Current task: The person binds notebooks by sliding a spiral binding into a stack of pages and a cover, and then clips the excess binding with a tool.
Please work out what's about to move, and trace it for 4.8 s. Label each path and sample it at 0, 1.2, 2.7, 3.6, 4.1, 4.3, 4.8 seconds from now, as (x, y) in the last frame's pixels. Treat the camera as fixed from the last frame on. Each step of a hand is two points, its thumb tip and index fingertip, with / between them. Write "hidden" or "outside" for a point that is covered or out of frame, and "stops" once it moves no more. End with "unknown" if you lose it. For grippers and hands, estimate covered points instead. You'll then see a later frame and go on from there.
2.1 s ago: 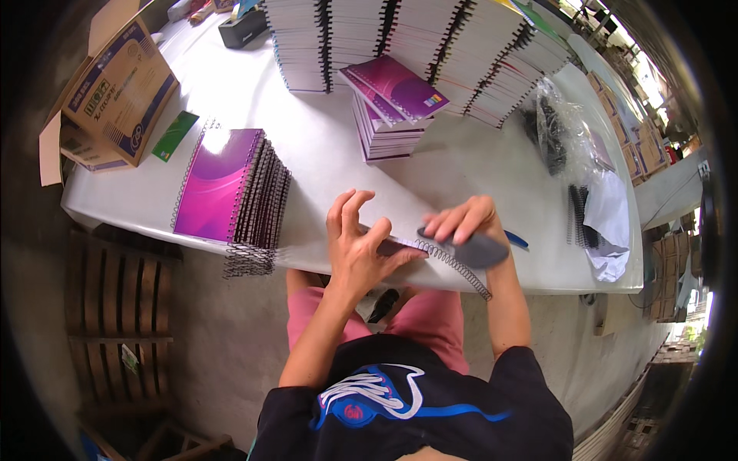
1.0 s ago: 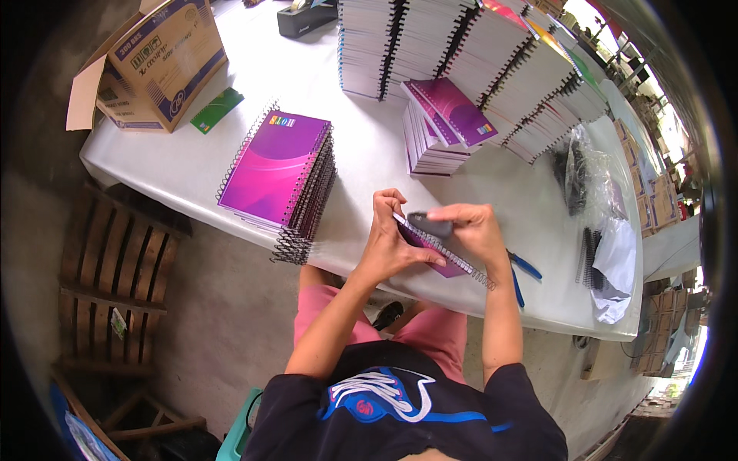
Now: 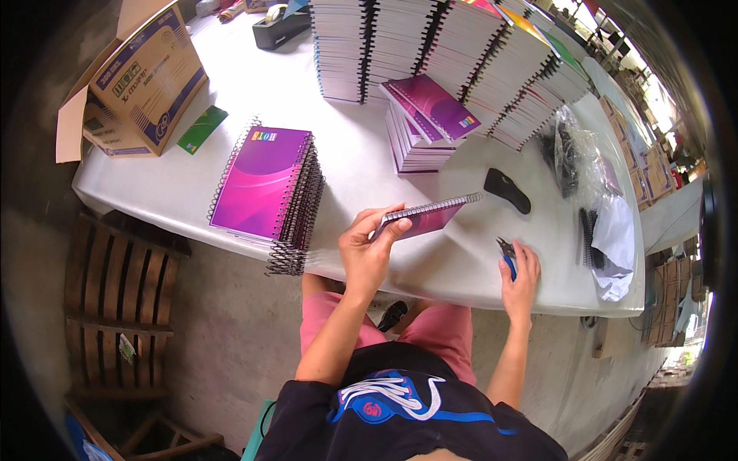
blue-handled cutting pliers: (509, 258) (481, 262) (511, 260) stops
purple notebook: (422, 219) (419, 217) (260, 178) stops
purple notebook: (437, 106) (437, 106) (434, 106) (400, 249) (400, 239) stops
black spiral coil: (430, 206) (423, 197) (231, 163) stops
black spiral coil: hidden hidden hidden hidden (490, 239) (466, 244) (466, 236)
left hand: (406, 221)/(398, 202) (382, 219)/(370, 219) (333, 318)/(310, 278) (425, 262)/(406, 239) (432, 250)/(411, 231) (436, 242)/(415, 230) (435, 242)/(418, 225)
right hand: (501, 263)/(515, 241) (469, 270)/(477, 247) (445, 114)/(458, 112) (571, 234)/(578, 233) (492, 254)/(488, 227) (468, 246)/(464, 234) (467, 240)/(466, 231)

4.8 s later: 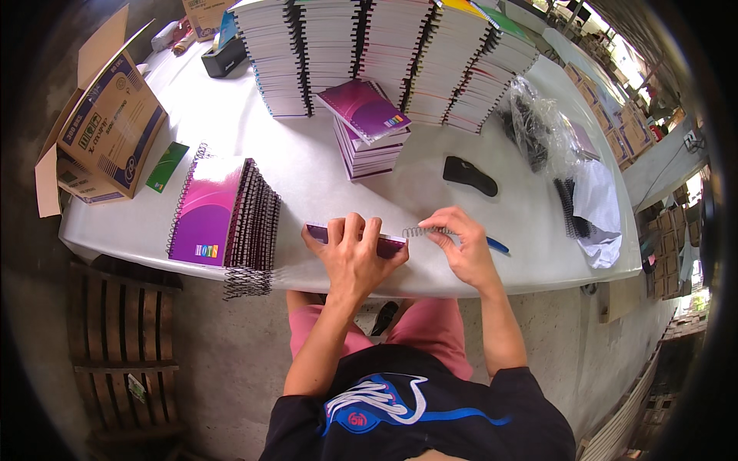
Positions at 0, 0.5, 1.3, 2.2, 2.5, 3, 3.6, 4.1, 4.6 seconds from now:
black rubber pad: (469, 176) (469, 176) (469, 176) (404, 258) (413, 243) (388, 261) (451, 182) stops
blue-handled cutting pliers: (497, 245) (497, 245) (497, 245) (497, 245) (497, 245) (497, 245) (497, 245) (427, 265) (387, 268)
purple notebook: (363, 241) (362, 242) (377, 252) (377, 255) (377, 256) (358, 243) (387, 251) (363, 226) (356, 215)
black spiral coil: (428, 232) (427, 234) (442, 260) (450, 272) (425, 274) (436, 273) (401, 241) (375, 211) (366, 213)
left hand: (399, 242)/(377, 228) (400, 242)/(378, 229) (401, 259)/(369, 243) (400, 263)/(367, 245) (405, 269)/(363, 241) (400, 266)/(342, 218) (368, 237)/(350, 231) (363, 237)/(346, 233) (356, 241)/(345, 243)
right hand: (430, 235)/(426, 226) (429, 239)/(423, 228) (456, 193)/(445, 175) (423, 255)/(417, 252) (423, 248)/(416, 238) (410, 248)/(396, 238) (469, 224)/(476, 188) (419, 278)/(421, 246) (387, 287)/(379, 256)

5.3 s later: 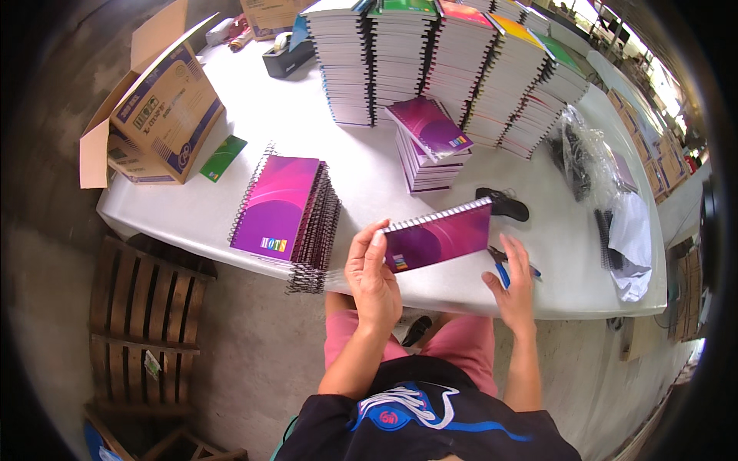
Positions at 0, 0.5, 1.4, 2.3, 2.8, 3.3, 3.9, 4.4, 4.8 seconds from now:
blue-handled cutting pliers: (505, 264) (536, 264) stops
purple notebook: (438, 236) (380, 182) (280, 202) (273, 200) stops
purple notebook: (429, 126) (429, 126) (429, 126) (441, 126) (436, 127) (438, 126) (442, 119) (455, 122) (464, 158)
black spiral coil: (436, 216) (366, 193) (253, 190) (248, 190) (248, 190) (248, 190) (248, 190) (248, 190) hidden
left hand: (372, 237)/(376, 223) (194, 315)/(186, 289) (246, 247)/(241, 216) (418, 285)/(400, 263) (453, 192)/(425, 148) (456, 190)/(429, 145) (431, 150)/(390, 124) (444, 152)/(410, 116) (453, 181)/(443, 164)
right hand: (483, 273)/(501, 238) (403, 133)/(396, 88) (298, 148)/(290, 143) (459, 138)/(475, 134) (465, 134)/(464, 125) (462, 129)/(470, 121) (471, 125)/(474, 122) (485, 120)/(488, 117) (501, 206)/(510, 180)

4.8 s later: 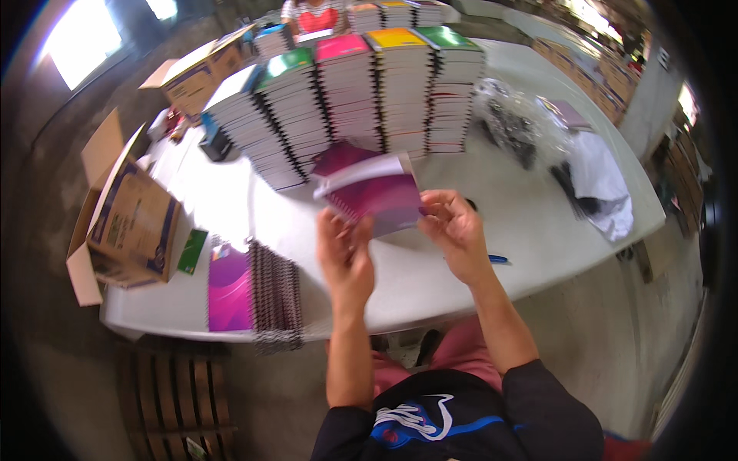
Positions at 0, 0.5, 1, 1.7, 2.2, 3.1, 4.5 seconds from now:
black rubber pad: (441, 211) (441, 211) (441, 211) (441, 211) (441, 211) (441, 211) (394, 273)
purple notebook: (371, 192) (397, 276) (389, 293) (389, 287) stops
black spiral coil: hidden hidden hidden (442, 260) (438, 273) (434, 278) (442, 293)
left hand: (367, 219)/(352, 207) (409, 286)/(392, 259) (412, 287)/(384, 281) (415, 282)/(389, 278) (416, 282)/(391, 280) (416, 286)/(389, 275) (410, 294)/(372, 278)
right hand: (423, 221)/(427, 191) (569, 202)/(579, 178) (562, 190)/(557, 172) (452, 266)/(438, 253) (435, 277)/(427, 267) (431, 287)/(418, 263) (428, 273)/(409, 269)

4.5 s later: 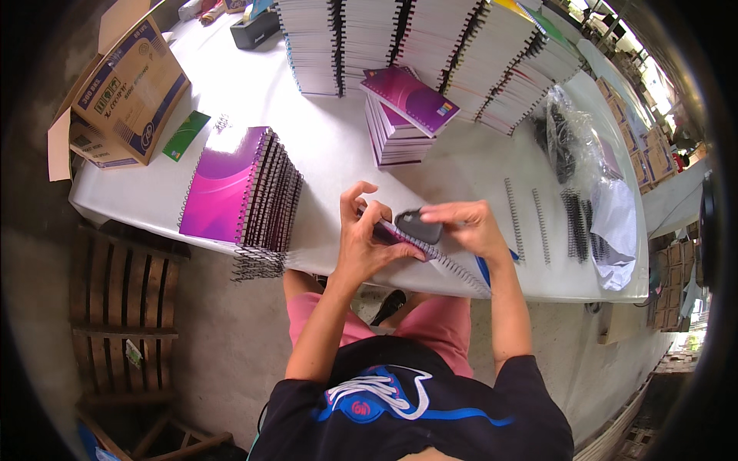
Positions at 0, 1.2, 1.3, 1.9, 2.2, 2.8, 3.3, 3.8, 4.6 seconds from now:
black rubber pad: (419, 226) (428, 190) stops
blue-handled cutting pliers: (483, 270) (481, 252) (481, 251) (412, 269) (421, 268) (460, 239) stops
purple notebook: (399, 237) (405, 235) (400, 215) (389, 201) (381, 203) (253, 258) (141, 228) (213, 168) (217, 183)
black spiral coil: (452, 266) (415, 219) (402, 208) (395, 197) (390, 196) (203, 248) (99, 219) (164, 175) (189, 174)
left hand: (416, 254)/(384, 222) (382, 229)/(372, 221) (383, 226)/(372, 214) (378, 234)/(368, 220) (365, 229)/(350, 224) (201, 332)/(182, 313) (128, 287)/(85, 260) (180, 212)/(163, 200) (146, 273)/(128, 248)
right hand: (446, 240)/(433, 228) (478, 264)/(492, 237) (478, 264)/(491, 240) (396, 281)/(396, 247) (410, 280)/(405, 251) (439, 295)/(442, 288) (399, 340)/(389, 330) (218, 126)/(207, 100) (432, 103)/(444, 102)

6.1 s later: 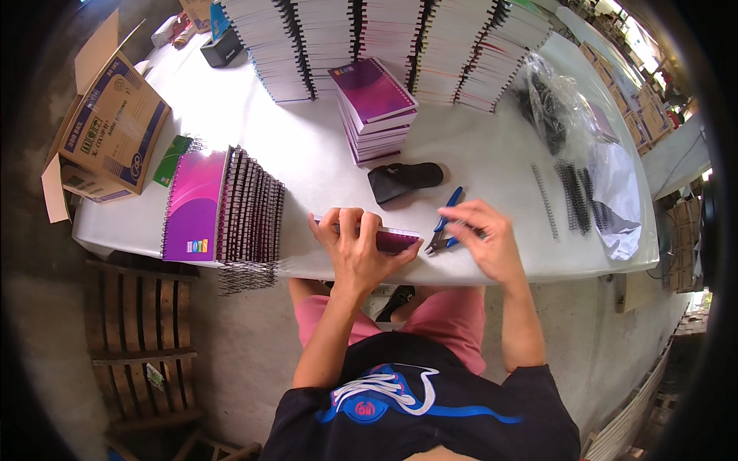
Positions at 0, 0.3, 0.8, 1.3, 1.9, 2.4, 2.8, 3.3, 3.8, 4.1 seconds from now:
black rubber pad: (404, 180) (404, 180) (404, 180) (395, 177) (454, 235) (426, 269) (443, 267) (388, 224) (379, 231) (385, 179)
purple notebook: (381, 237) (379, 241) (376, 238) (382, 238) (375, 240) (371, 250) (367, 240) (385, 240) (391, 247) (386, 239)
black spiral coil: (461, 225) (432, 237) (431, 247) (465, 254) (452, 260) (466, 289) (423, 266) (428, 250) (418, 255) (395, 233)
left hand: (409, 240)/(379, 226) (409, 244)/(377, 237) (405, 247)/(383, 215) (403, 246)/(367, 230) (411, 250)/(360, 238) (404, 264)/(358, 247) (403, 256)/(350, 222) (398, 255)/(333, 216) (399, 257)/(335, 213) (384, 239)/(339, 215)
right hand: (453, 225)/(447, 207) (429, 243)/(421, 225) (431, 233)/(421, 218) (434, 184)/(415, 166) (442, 239)/(438, 226) (431, 253)/(429, 246) (423, 237)/(419, 229) (404, 229)/(395, 220) (384, 221)/(371, 212) (414, 199)/(405, 168)

